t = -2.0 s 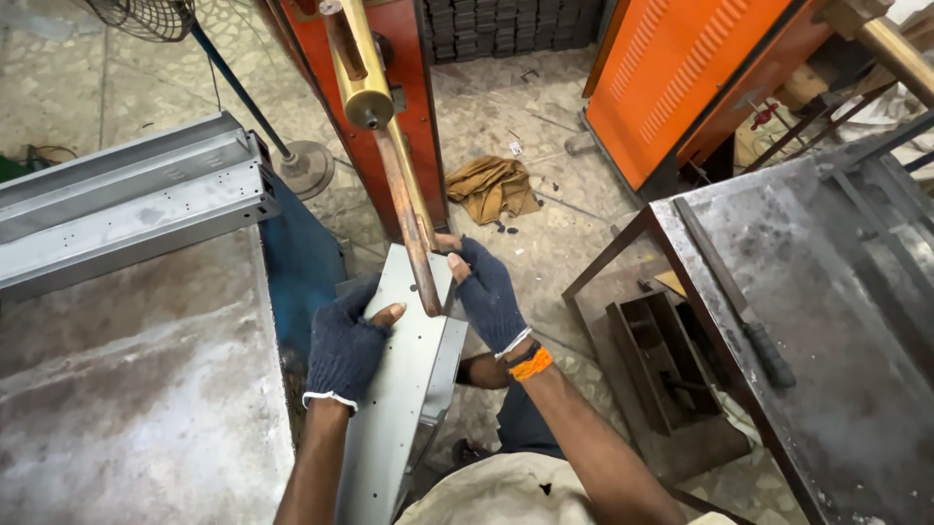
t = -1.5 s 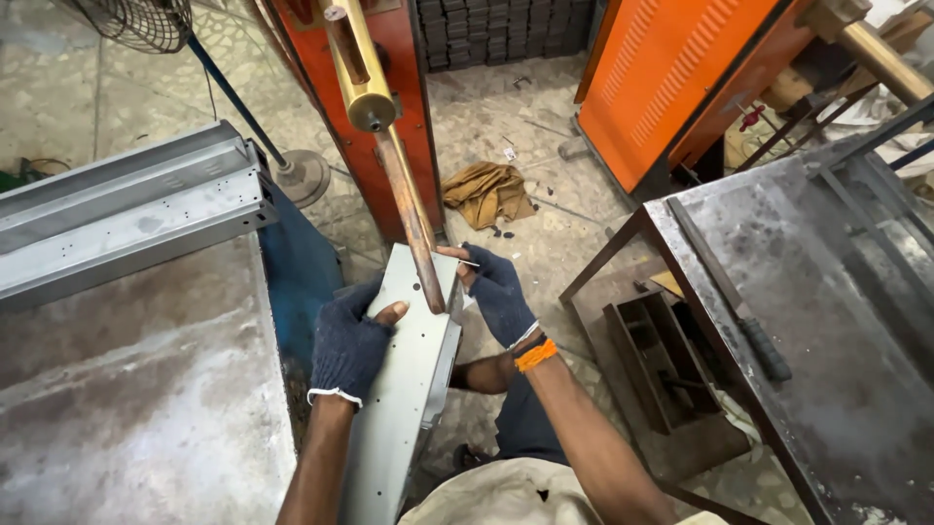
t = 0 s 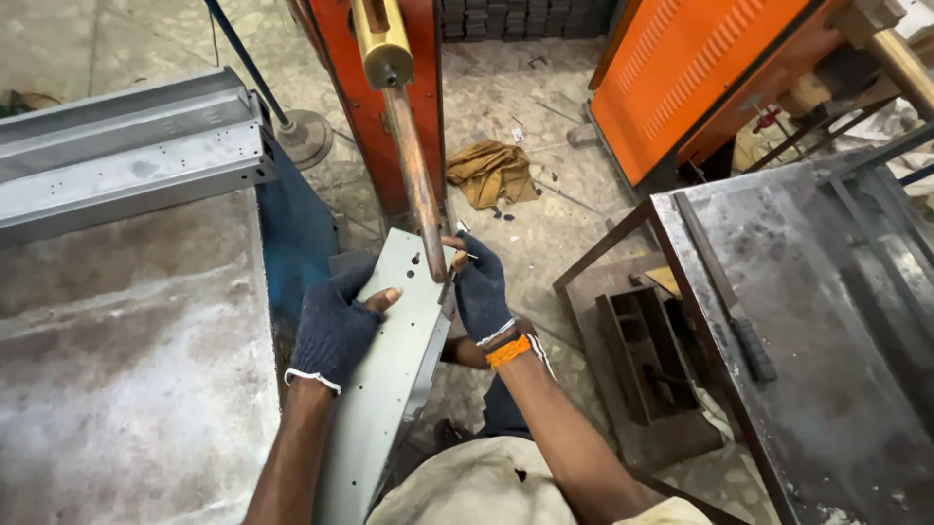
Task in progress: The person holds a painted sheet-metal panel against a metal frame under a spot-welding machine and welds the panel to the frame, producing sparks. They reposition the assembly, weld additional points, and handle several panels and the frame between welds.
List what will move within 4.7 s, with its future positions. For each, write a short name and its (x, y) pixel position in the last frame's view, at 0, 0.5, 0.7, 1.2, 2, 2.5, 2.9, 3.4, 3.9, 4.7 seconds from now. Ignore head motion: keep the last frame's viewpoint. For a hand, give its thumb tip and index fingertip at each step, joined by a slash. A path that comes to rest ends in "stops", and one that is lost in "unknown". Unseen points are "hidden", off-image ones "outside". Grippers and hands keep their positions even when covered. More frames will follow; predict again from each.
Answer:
gray sheet-metal frame: (382, 376) (388, 377) (388, 379) (388, 378) (378, 372) (377, 375) (384, 357) (387, 361) (359, 362) (345, 353)
left hand: (396, 294)/(382, 274) (398, 296)/(381, 276) (398, 295)/(380, 276) (402, 294)/(389, 280) (394, 293)/(383, 270) (395, 295)/(387, 275) (394, 259)/(387, 245) (393, 260)/(387, 250) (391, 259)/(381, 249) (394, 254)/(378, 260)
right hand: (459, 255)/(446, 244) (456, 254)/(440, 244) (457, 248)/(443, 245) (421, 307)/(447, 250) (425, 295)/(455, 243) (430, 300)/(453, 251) (437, 280)/(454, 232) (440, 284)/(455, 234) (428, 300)/(452, 250) (417, 305)/(455, 262)

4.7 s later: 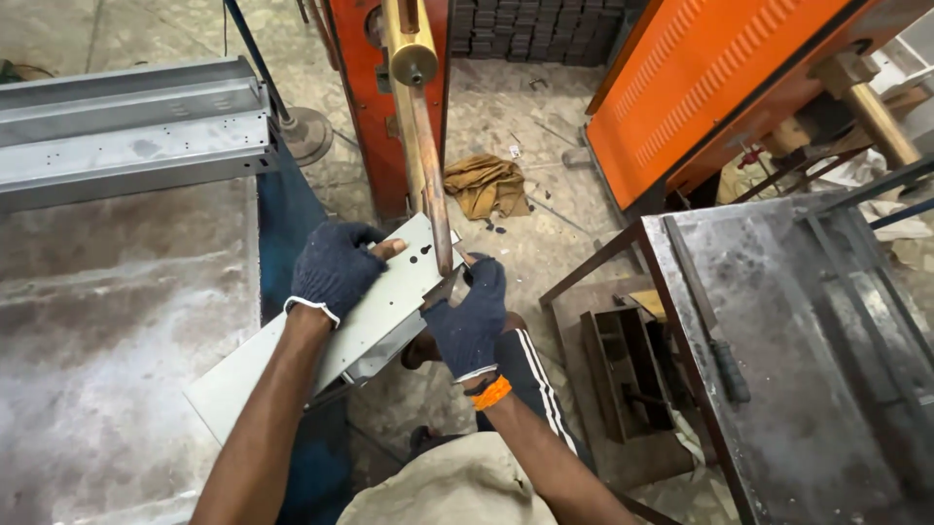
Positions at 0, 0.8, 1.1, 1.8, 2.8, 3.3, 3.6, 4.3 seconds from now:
gray sheet-metal frame: (347, 335) (328, 326) (328, 330) (337, 355) (474, 469) outside outside (620, 484)
small flat metal strip: hidden hidden hidden (452, 275) (537, 352) (646, 396) (663, 451) (698, 401)
left hand: (405, 243)/(386, 248) (397, 246)/(377, 243) (398, 250)/(376, 250) (392, 258)/(374, 261) (444, 344)/(422, 382) (590, 416)/(555, 366) (652, 465)/(637, 446) (695, 425)/(668, 426)
right hand: (421, 295)/(462, 256) (437, 303)/(453, 271) (446, 303)/(462, 294) (459, 323)/(455, 269) (561, 384)/(551, 354) (671, 402)/(675, 398) (686, 466)/(689, 452) (669, 517)/(685, 498)

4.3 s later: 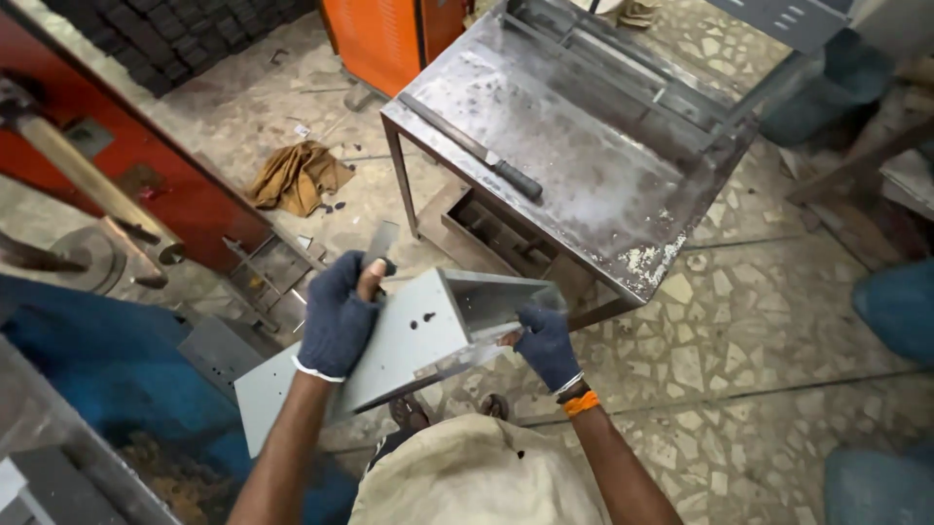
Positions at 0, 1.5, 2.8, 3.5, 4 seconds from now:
gray sheet-metal frame: (391, 350) (586, 159) (622, 70) stops
long metal file with black handle: (470, 146) (470, 146) (470, 146) (460, 131) (426, 145)
small flat metal strip: (381, 244) (371, 24) hidden (378, 102) (243, 244)
left hand: (381, 264)/(382, 279) (355, 44)/(357, 26) (420, 69)/(427, 73) (383, 101)/(399, 118) (258, 259)/(271, 255)
right hand: (507, 338)/(512, 315) (504, 50)/(549, 54) outside (488, 171)/(491, 156) (426, 188)/(436, 176)

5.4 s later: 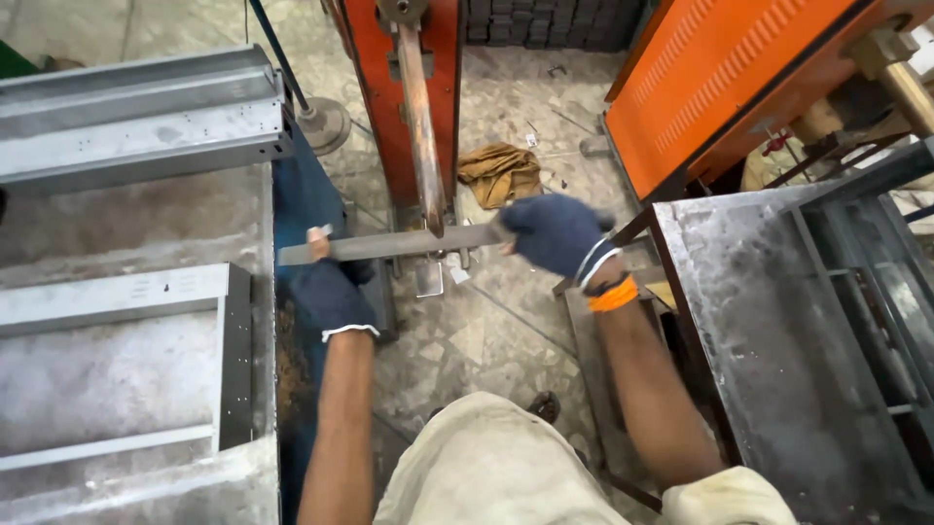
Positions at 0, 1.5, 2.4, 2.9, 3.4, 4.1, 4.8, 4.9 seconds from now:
gray sheet-metal frame: (124, 365) (124, 365) (124, 365) (124, 365) (124, 365) (105, 361) (336, 386) (374, 394)
long metal file with black handle: (438, 239) (481, 305) (712, 275) (717, 285) stops
small flat metal strip: (320, 233) hidden hidden hidden (261, 301) hidden hidden hidden
left hand: (311, 228)/(334, 240) (375, 283)/(388, 292) (649, 283)/(650, 289) (564, 287)/(567, 288) (288, 292)/(295, 302) (242, 358)/(230, 365) (523, 387)/(512, 379) (573, 398)/(551, 397)
right hand: (502, 248)/(500, 226) (540, 311)/(542, 295) (735, 311)/(746, 312) (656, 284)/(673, 269) (358, 352)/(370, 343) (412, 375)/(420, 364) (511, 337)/(482, 345) (559, 343)/(522, 335)

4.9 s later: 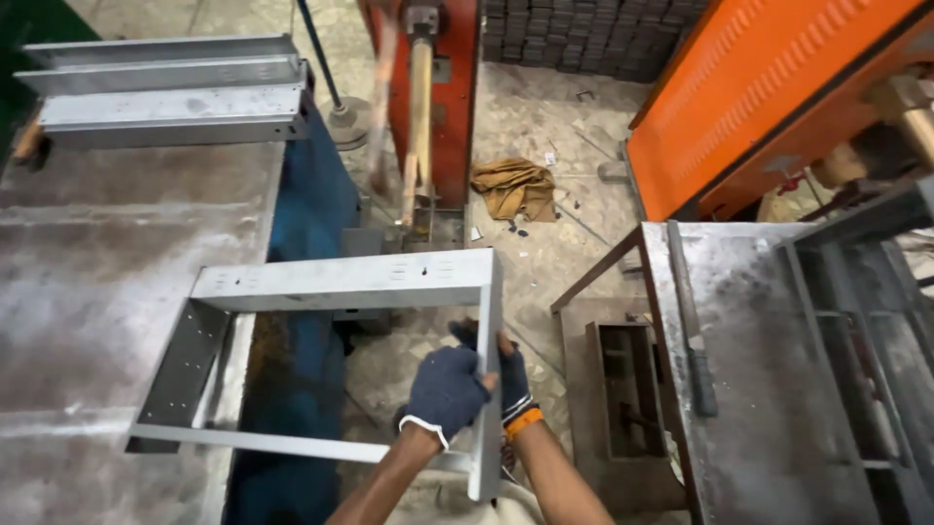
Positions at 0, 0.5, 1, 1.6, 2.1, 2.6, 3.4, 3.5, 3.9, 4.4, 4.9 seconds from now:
gray sheet-metal frame: (324, 362) (512, 374) (498, 368) (459, 321) (438, 285) (454, 291) (428, 288) (430, 289) stops
small flat metal strip: hidden hidden hidden (335, 315) (341, 251) (364, 211) (358, 210) (357, 209) (354, 209) hidden hidden
left hand: (492, 380)/(472, 377) (495, 384)/(491, 380) (449, 381)/(467, 394) (331, 325)/(343, 320) (337, 255)/(343, 273) (349, 219)/(356, 215) (365, 201)/(374, 178) (364, 206)/(377, 184) (344, 221)/(357, 203) (368, 200)/(379, 183) (383, 249)/(377, 185)
right hand: (498, 332)/(468, 322) (524, 339)/(502, 316) (496, 344)/(472, 318) (455, 276)/(445, 260) (402, 297)/(465, 227) (414, 286)/(446, 214) (399, 283)/(438, 213) (401, 282)/(438, 214) (405, 282)/(433, 208) (405, 281)/(432, 206) (407, 279)/(461, 218)

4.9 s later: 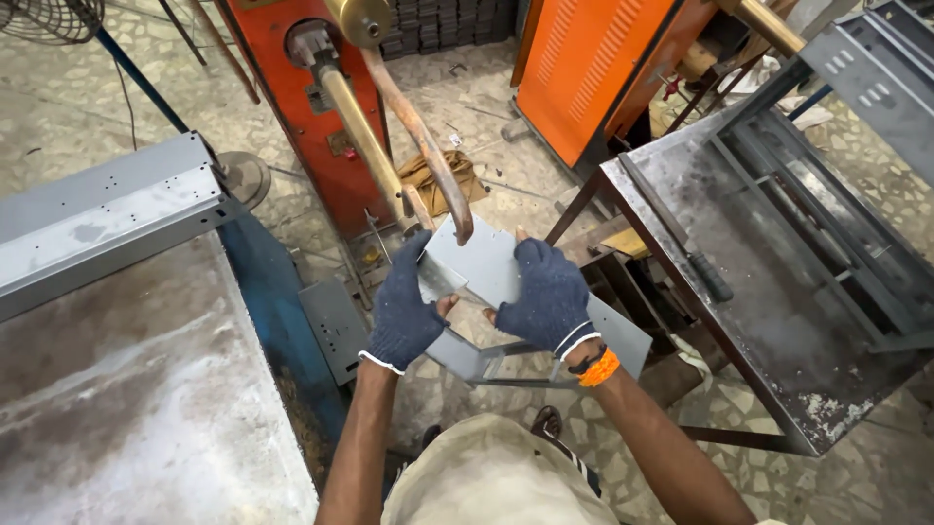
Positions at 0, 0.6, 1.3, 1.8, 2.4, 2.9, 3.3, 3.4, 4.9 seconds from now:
gray sheet-metal frame: (508, 309) (512, 307) (539, 291) (538, 292) (540, 298) (531, 299) (534, 298) (534, 298) (538, 304)
left hand: (456, 296)/(425, 237) (473, 281)/(426, 242) (476, 272)/(429, 241) (481, 274)/(435, 242) (479, 278)/(430, 248) (479, 276)/(427, 247) (479, 270)/(428, 245) (475, 266)/(430, 243) (467, 277)/(429, 247)
right hand: (491, 315)/(522, 234) (495, 310)/(520, 229) (493, 309)/(508, 216) (501, 308)/(512, 219) (493, 319)/(514, 214) (488, 303)/(504, 207) (489, 298)/(510, 210) (490, 299)/(510, 212) (487, 303)/(513, 218)

